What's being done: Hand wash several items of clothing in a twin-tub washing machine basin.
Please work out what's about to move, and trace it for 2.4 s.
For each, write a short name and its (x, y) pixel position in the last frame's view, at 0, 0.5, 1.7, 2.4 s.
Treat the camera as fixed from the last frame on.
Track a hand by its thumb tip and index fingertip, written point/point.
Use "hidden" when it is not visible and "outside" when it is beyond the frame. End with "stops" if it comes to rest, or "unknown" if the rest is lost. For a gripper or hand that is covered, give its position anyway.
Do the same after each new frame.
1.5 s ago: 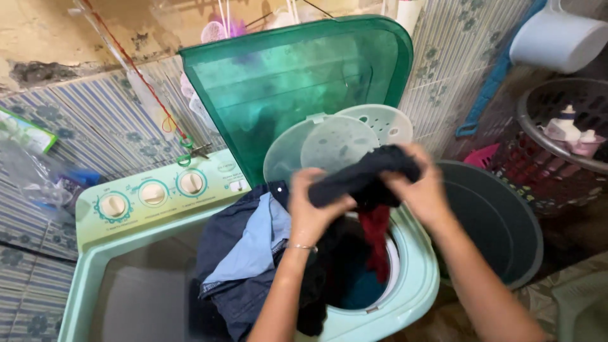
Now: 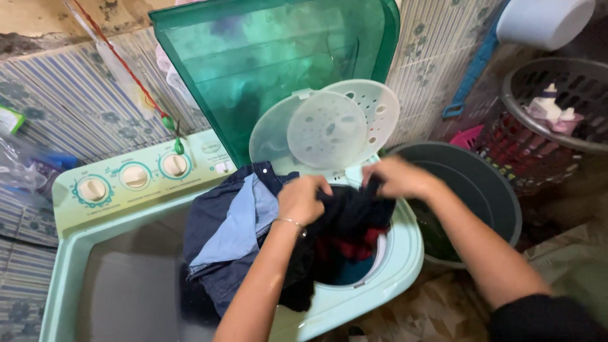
black and red garment: (350, 217) (350, 210) (351, 199) (245, 219)
left hand: (317, 201)/(325, 191) (302, 184)/(306, 175) (328, 212)/(337, 186) (142, 170)/(121, 159)
right hand: (379, 195)/(370, 183) (380, 197)/(393, 182) (371, 191)/(362, 179) (221, 171)/(224, 118)

